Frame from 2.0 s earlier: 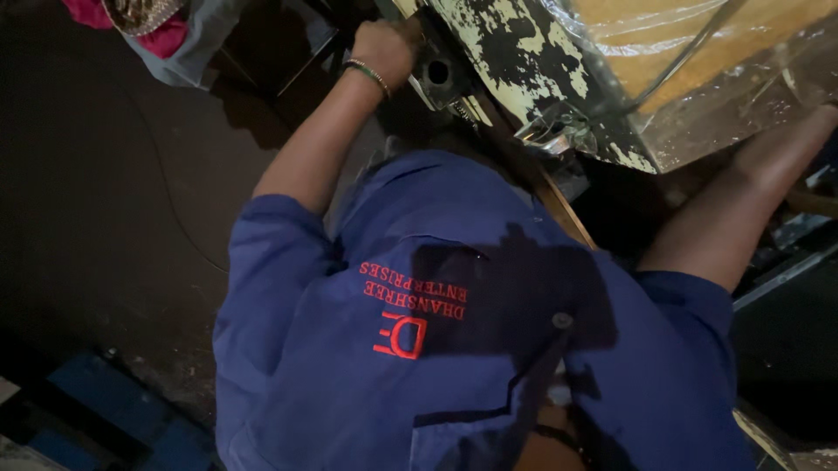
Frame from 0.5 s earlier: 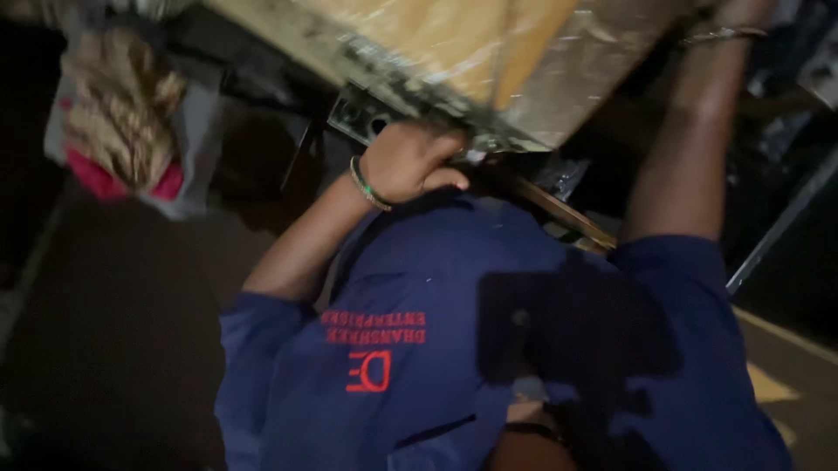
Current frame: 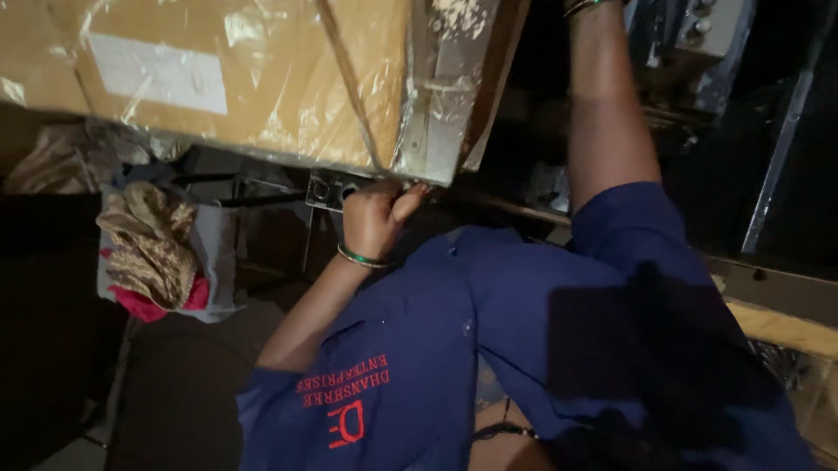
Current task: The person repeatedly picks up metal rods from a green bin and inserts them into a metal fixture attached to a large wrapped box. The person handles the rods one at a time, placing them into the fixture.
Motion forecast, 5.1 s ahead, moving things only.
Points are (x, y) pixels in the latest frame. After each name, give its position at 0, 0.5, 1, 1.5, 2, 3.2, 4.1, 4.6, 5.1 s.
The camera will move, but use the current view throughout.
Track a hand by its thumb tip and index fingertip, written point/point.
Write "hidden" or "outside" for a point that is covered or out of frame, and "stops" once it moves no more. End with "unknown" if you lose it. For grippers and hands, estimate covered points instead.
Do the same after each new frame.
sliding machine door topped with plastic-wrapped cardboard: (249, 72) (234, 42) (278, 53) (380, 37) (431, 19) (437, 21) (467, 27) (479, 29) (487, 33)
left hand: (423, 191)/(402, 199) (408, 189)/(410, 202) (438, 209)/(439, 217) (559, 240)/(548, 246) (700, 264)/(667, 267) (733, 279)/(682, 278) (752, 296)/(694, 294) (742, 285)/(688, 286) (711, 264)/(679, 242)

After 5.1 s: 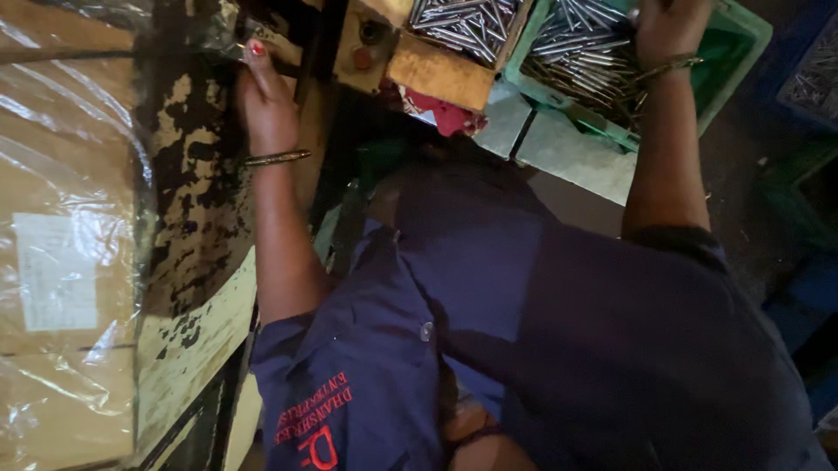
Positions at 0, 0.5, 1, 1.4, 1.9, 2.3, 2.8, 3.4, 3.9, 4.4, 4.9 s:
sliding machine door topped with plastic-wrapped cardboard: (98, 229) (119, 228) (127, 230) (116, 236) (75, 250) (61, 257) (69, 271) (51, 263) (47, 240) (16, 205) (17, 196)
pointed metal rod: hidden hidden hidden (622, 25) (517, 22) (421, 47) (320, 71) (333, 16) (343, 2) (334, 20) (333, 38)
left hand: (254, 54)/(267, 53) (252, 53)/(286, 62) (253, 58)/(285, 62) (254, 58)/(283, 65) (271, 64)/(282, 52) (279, 94)/(257, 70) (260, 63)/(275, 42) (236, 20)/(305, 33) (240, 2)/(298, 56) outside/(292, 51) outside/(289, 48)

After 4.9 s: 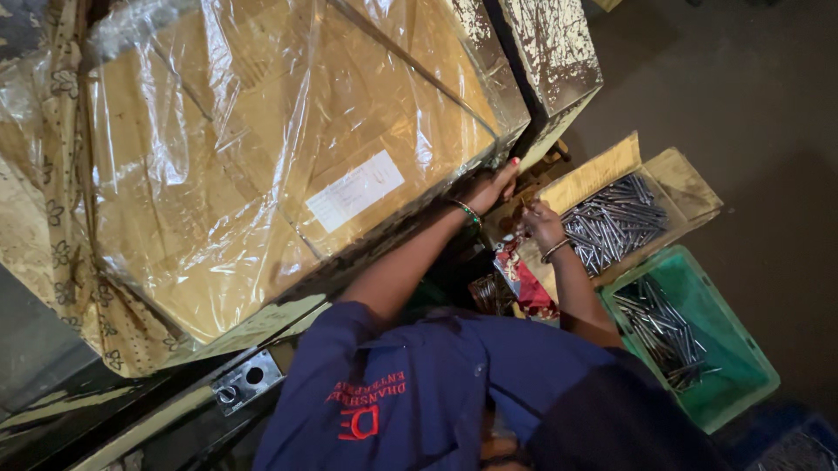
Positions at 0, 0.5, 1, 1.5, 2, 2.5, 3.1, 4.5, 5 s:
sliding machine door topped with plastic-wrapped cardboard: (281, 144) (279, 143) (279, 142) (277, 150) (280, 154) (282, 173) (284, 178) (52, 338) (37, 343)
pointed metal rod: (528, 211) (527, 213) (528, 215) (530, 218) (533, 217) (528, 221) (526, 222) (271, 137) hidden
left hand: (515, 160)/(503, 197) (515, 159)/(503, 197) (515, 162)/(505, 196) (515, 166)/(500, 200) (515, 165)/(505, 194) (511, 164)/(502, 193) (511, 164)/(503, 195) (295, 343)/(314, 361) (296, 348)/(313, 354)
right hand: (515, 200)/(514, 202) (514, 198)/(514, 202) (515, 199)/(515, 202) (517, 202)/(517, 203) (516, 203)/(517, 207) (508, 208)/(513, 212) (505, 209)/(514, 215) (254, 114)/(254, 113) unknown

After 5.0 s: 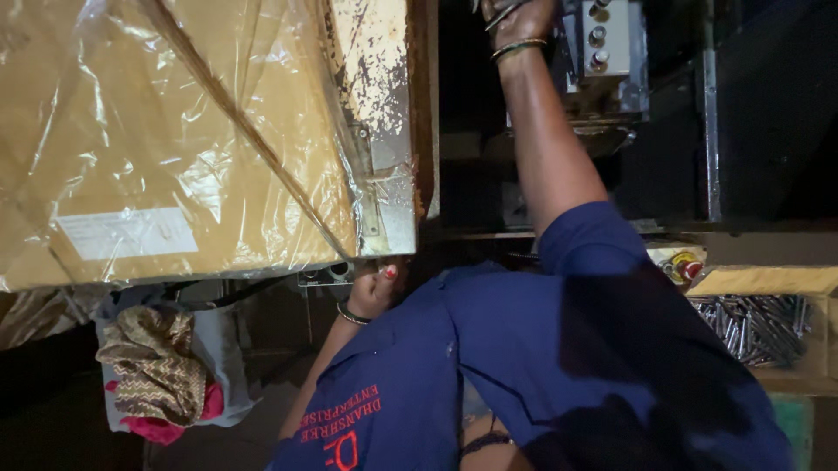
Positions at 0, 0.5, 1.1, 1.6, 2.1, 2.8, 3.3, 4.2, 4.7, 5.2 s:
sliding machine door topped with plastic-wrapped cardboard: (190, 137) (190, 137) (189, 146) (405, 147) (405, 147) (405, 147) (405, 147) (243, 155) (366, 142) (442, 119)
left hand: (392, 267)/(399, 278) (395, 270)/(402, 274) (397, 262)/(397, 279) (350, 272)/(332, 256) (333, 251)/(324, 248) (322, 244)/(323, 246) (323, 251)/(321, 258) (387, 272)/(380, 275) (500, 268)/(493, 262) (628, 256)/(604, 251)

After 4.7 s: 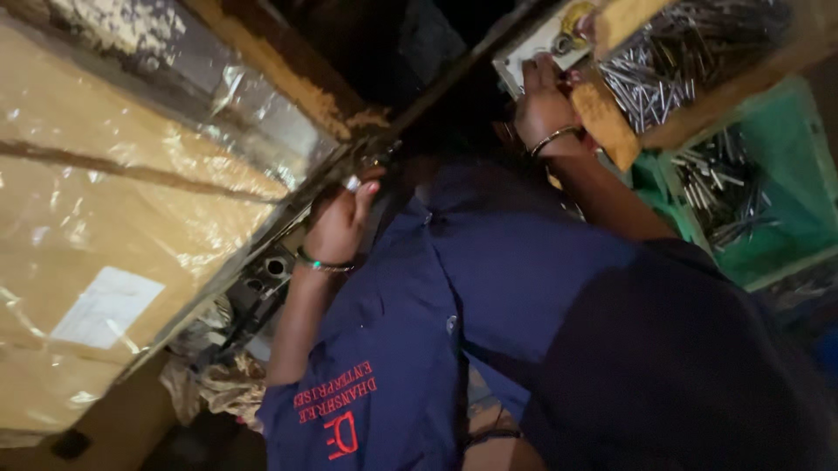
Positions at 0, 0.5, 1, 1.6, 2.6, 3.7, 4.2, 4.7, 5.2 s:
sliding machine door topped with plastic-wrapped cardboard: (124, 203) (162, 127) (166, 77) (173, 79) (181, 71) (214, 18) (221, 20) (221, 21) (224, 43)
pointed metal rod: hidden (524, 86) (586, 98) (610, 110) hidden hidden hidden hidden hidden
left hand: (371, 187)/(373, 180) (473, 86)/(463, 91) (528, 22)/(519, 22) (520, 21)/(504, 22) (528, 16)/(515, 19) outside/(510, 17) outside/(499, 20) outside/(492, 23) outside/(494, 20)
right hand: (525, 97)/(527, 61) (510, 102)/(522, 65) (583, 115)/(594, 59) (602, 112)/(631, 70) (644, 49)/(689, 16) (729, 172)/(744, 164) (738, 194)/(746, 189) (692, 171)/(696, 168) (672, 140)/(676, 141)

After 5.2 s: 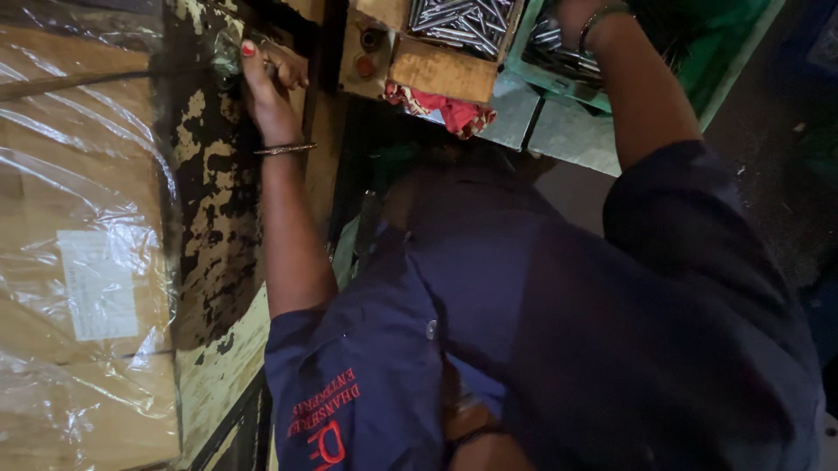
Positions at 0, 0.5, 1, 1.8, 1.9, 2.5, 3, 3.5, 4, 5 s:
sliding machine door topped with plastic-wrapped cardboard: (105, 235) (104, 235) (98, 249) (105, 262) (105, 261) (109, 218) (114, 226) (97, 255) (113, 249) (122, 261)
pointed metal rod: hidden (572, 3) (505, 28) (432, 3) (433, 2) outside (421, 20) (421, 17) (425, 19) (433, 32)
left hand: (238, 38)/(278, 70) (243, 35)/(285, 62) (270, 30)/(296, 52) (284, 19)/(315, 54) (278, 22)/(316, 64) outside/(324, 17) outside/(320, 20) (283, 10)/(316, 50) outside/(311, 32) (282, 7)/(322, 33)
right hand: (553, 18)/(559, 16) outside (514, 26)/outside (427, 14)/outside (420, 5)/outside outside outside (394, 6)/outside (393, 10)/outside (403, 29)/(399, 14)

